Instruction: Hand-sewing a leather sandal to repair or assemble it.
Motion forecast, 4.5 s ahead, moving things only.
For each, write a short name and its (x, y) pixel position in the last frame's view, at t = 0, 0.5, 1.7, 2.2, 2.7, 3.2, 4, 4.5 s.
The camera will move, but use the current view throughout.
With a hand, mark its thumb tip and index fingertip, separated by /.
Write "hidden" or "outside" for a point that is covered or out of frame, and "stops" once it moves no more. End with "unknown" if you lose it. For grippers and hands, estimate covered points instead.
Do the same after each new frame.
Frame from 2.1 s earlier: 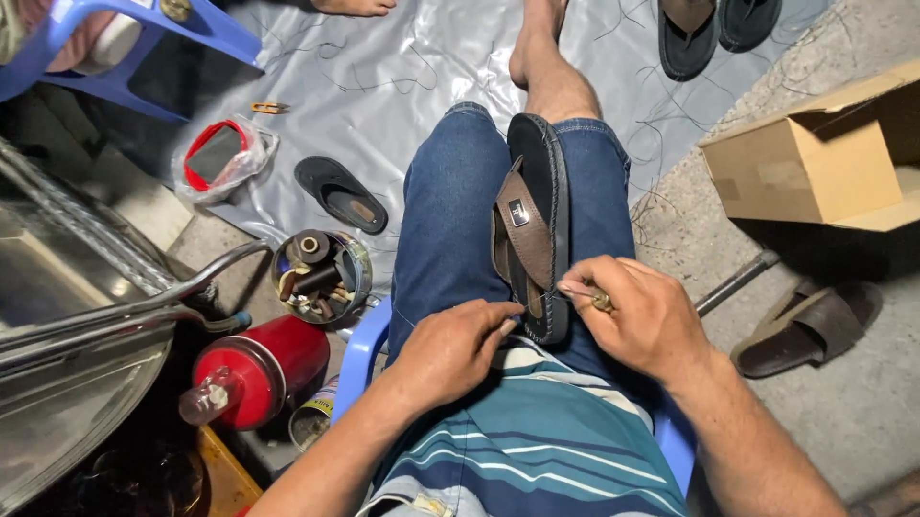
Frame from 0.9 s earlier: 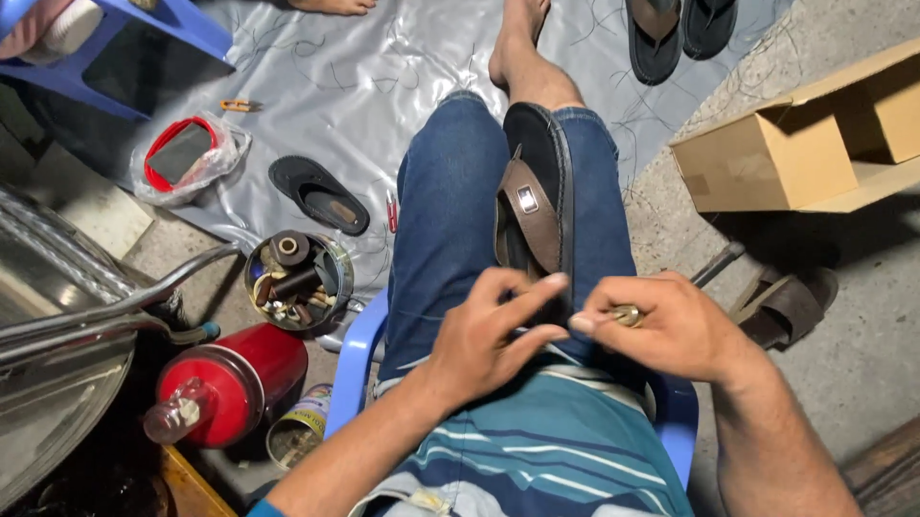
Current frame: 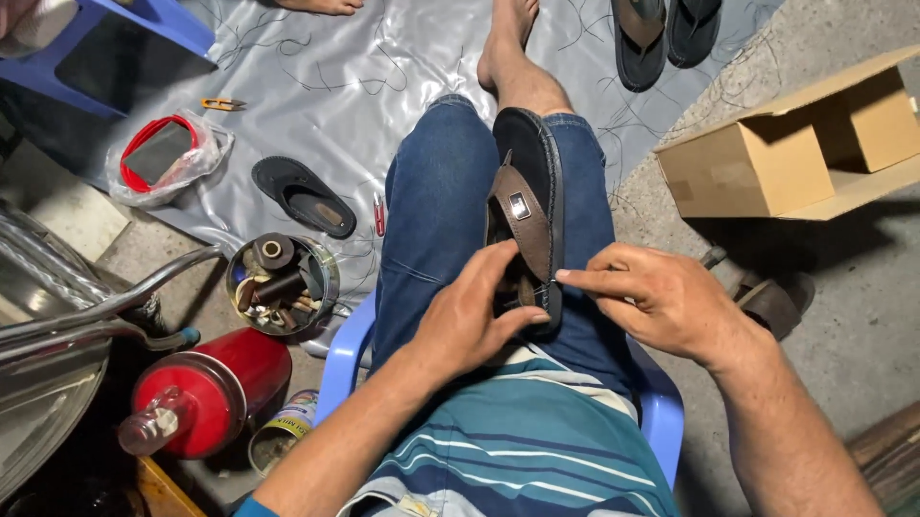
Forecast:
sewing thread: hidden hidden (534, 288) (550, 286) (559, 288) (542, 302) (541, 283) (545, 293)
left hand: (542, 316)/(514, 243) (574, 297)/(570, 236) (530, 306)/(533, 301) (534, 306)/(545, 299) (534, 293)/(554, 251) (522, 308)/(533, 257) (501, 291)/(504, 267) (500, 322)/(511, 304)
right hand: (602, 294)/(559, 277) (601, 282)/(579, 266) (557, 300)/(551, 294) (569, 304)/(554, 281) (626, 311)/(597, 284) (563, 298)/(562, 290) (631, 250)/(635, 244) (576, 290)/(573, 271)

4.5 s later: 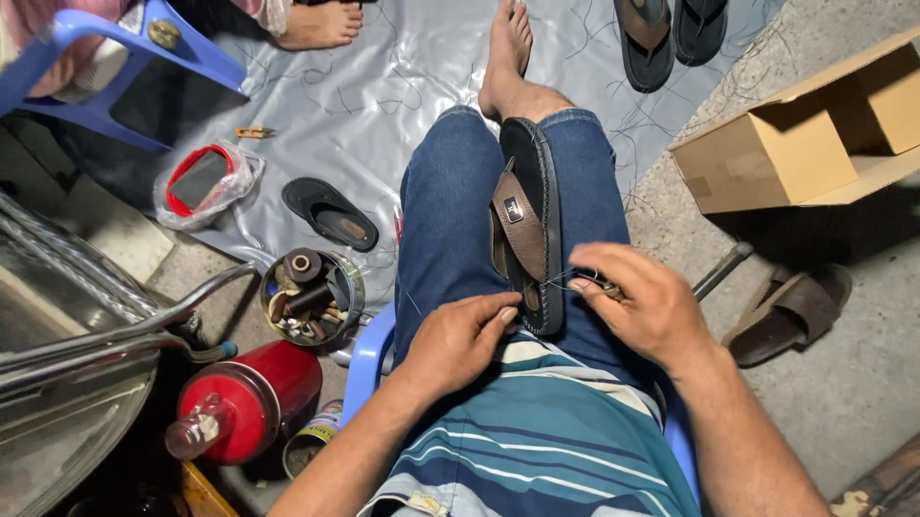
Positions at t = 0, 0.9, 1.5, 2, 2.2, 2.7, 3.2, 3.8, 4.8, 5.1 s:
black flip-flop with brown strap and metal badge: (528, 225) (530, 232) (534, 224) (531, 230) (532, 227) (535, 223) (535, 217) (541, 203) (540, 218) (541, 218)
sewing awl with brass collar: (609, 289) (624, 280) (645, 280) hidden hidden hidden hidden hidden hidden hidden
left hand: (509, 312)/(520, 296) (510, 327)/(517, 276) (474, 301)/(487, 291) (538, 314)/(519, 247) (552, 308)/(527, 242) (558, 298)/(539, 241) (560, 297)/(544, 240) (572, 283)/(563, 229) (528, 279)/(514, 261) (539, 295)/(553, 251)
right hand: (582, 278)/(578, 260) (581, 277)/(574, 272) (611, 284)/(602, 257) (594, 300)/(566, 282) (596, 296)/(565, 278) (601, 292)/(567, 275) (599, 288)/(571, 272) (587, 275)/(574, 263) (576, 280)/(566, 272) (585, 285)/(567, 274)

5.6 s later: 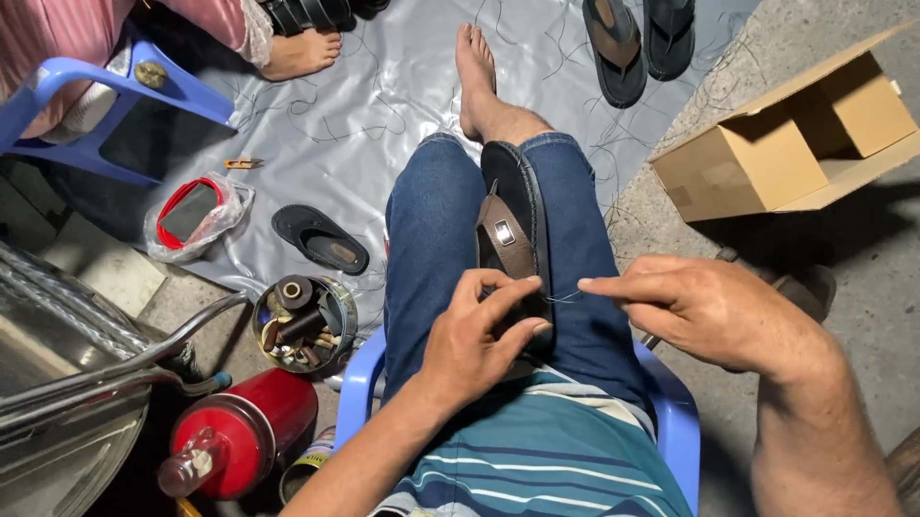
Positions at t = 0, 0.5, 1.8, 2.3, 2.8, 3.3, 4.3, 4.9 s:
sewing awl with brass collar: hidden (586, 321) (592, 295) (597, 309) (599, 304) hidden hidden hidden
sewing thread: (563, 297) (541, 313) (530, 297) (524, 302) (536, 299) (451, 317) hidden hidden
left hand: (541, 325)/(533, 278) (532, 314)/(534, 306) (503, 331)/(504, 327) (529, 349)/(498, 283) (514, 314)/(521, 287) (365, 301)/(364, 278) (496, 300)/(500, 264) (542, 311)/(542, 259)
right hand: (633, 306)/(581, 290) (550, 321)/(546, 323) (559, 296)/(554, 289) (557, 303)/(551, 295) (554, 298)/(549, 289) (603, 361)/(587, 325) (568, 310)/(547, 294) (586, 306)/(558, 287)

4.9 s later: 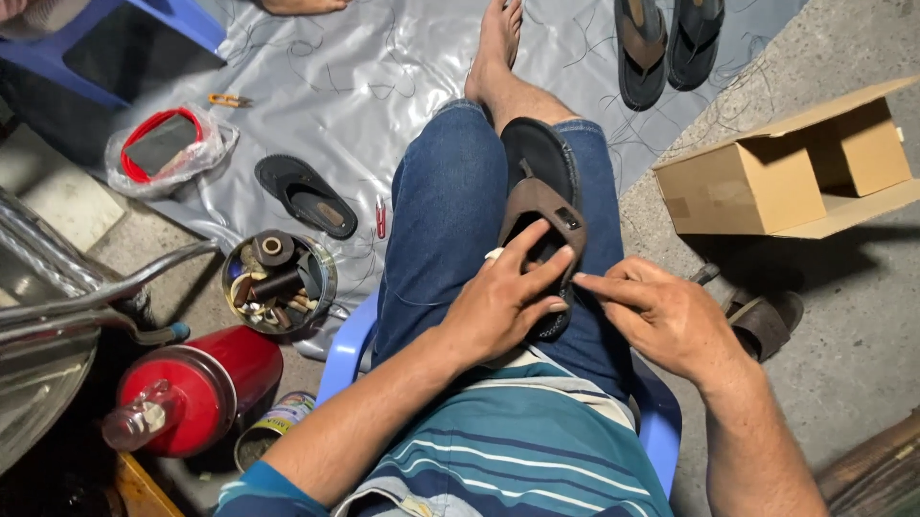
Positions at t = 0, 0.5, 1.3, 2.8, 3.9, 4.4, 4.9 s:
sewing thread: hidden hidden hidden hidden (530, 309) (528, 276) (581, 273)
left hand: (561, 302)/(571, 249) (568, 299)/(580, 244) (561, 292)/(569, 239) (559, 291)/(568, 242) (499, 334)/(502, 330) (536, 289)/(524, 268) (526, 293)/(554, 256)
right hand: (606, 303)/(580, 280) (616, 296)/(584, 277) (591, 277)/(575, 266) (588, 284)/(571, 270) (578, 288)/(567, 274) (573, 289)/(562, 275) (661, 297)/(614, 260)

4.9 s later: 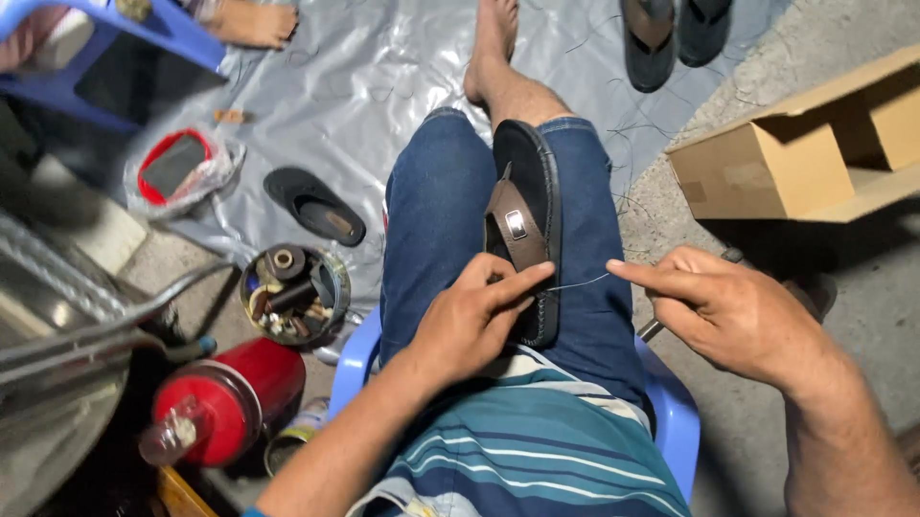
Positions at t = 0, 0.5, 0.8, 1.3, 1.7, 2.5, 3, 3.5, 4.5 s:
sewing awl with brass collar: hidden (632, 316) (627, 315) (849, 317) (761, 307) (614, 291) hidden hidden hidden
sewing thread: (579, 283) (570, 299) (570, 304) (602, 281) (560, 296) (552, 297) (473, 315) (486, 317) (516, 321)
left hand: (524, 307)/(548, 268) (559, 309)/(564, 298) (552, 324)/(557, 315) (541, 326)/(548, 318) (519, 318)/(520, 284) (535, 320)/(527, 287) (392, 303)/(412, 313) (534, 325)/(512, 249) (515, 338)/(521, 328)
right hand: (665, 303)/(613, 266) (591, 332)/(572, 281) (579, 315)/(575, 311) (706, 282)/(680, 275) (668, 288)/(650, 251) (571, 291)/(569, 289) (633, 288)/(612, 254) (593, 309)/(562, 290) (569, 296)/(558, 285)

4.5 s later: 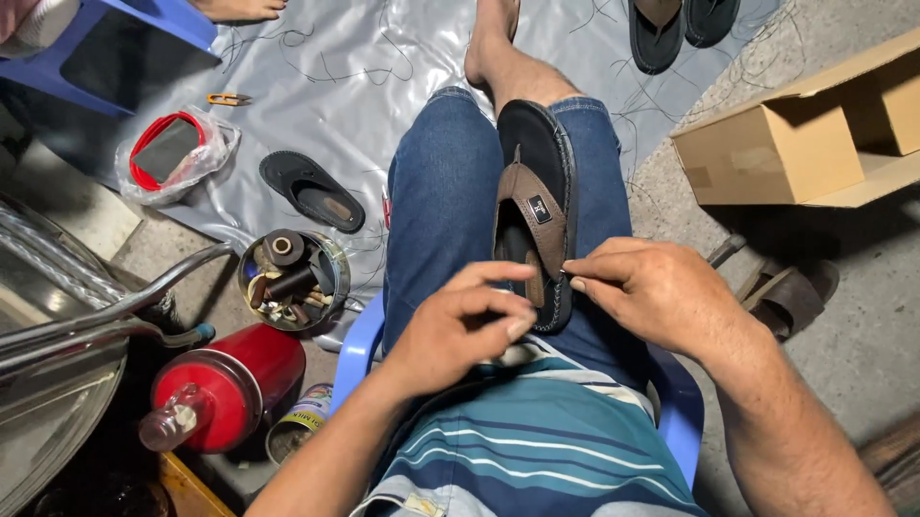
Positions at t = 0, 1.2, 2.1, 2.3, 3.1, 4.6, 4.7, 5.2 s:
black flip-flop with brown strap and metal badge: (535, 214) (538, 225) (539, 236) (534, 243) (548, 214) stops
sewing awl with brass collar: hidden (676, 313) hidden hidden (601, 251) (623, 268) (592, 285) (571, 290)
sewing thread: (523, 307) (592, 283) (582, 300) (549, 290) hidden hidden hidden hidden
left hand: (523, 325)/(528, 315) (574, 297)/(577, 281) (551, 330)/(554, 315) (515, 323)/(523, 291) (500, 362)/(522, 323) (395, 259)/(460, 161) (419, 263)/(485, 163) (513, 291)/(524, 182)
right hand: (578, 283)/(566, 271) (630, 325)/(601, 249) (649, 289)/(633, 271) (652, 281)/(634, 245) (566, 259)/(561, 251) (571, 270)/(593, 238) (541, 283)/(563, 252) (527, 290)/(537, 257)

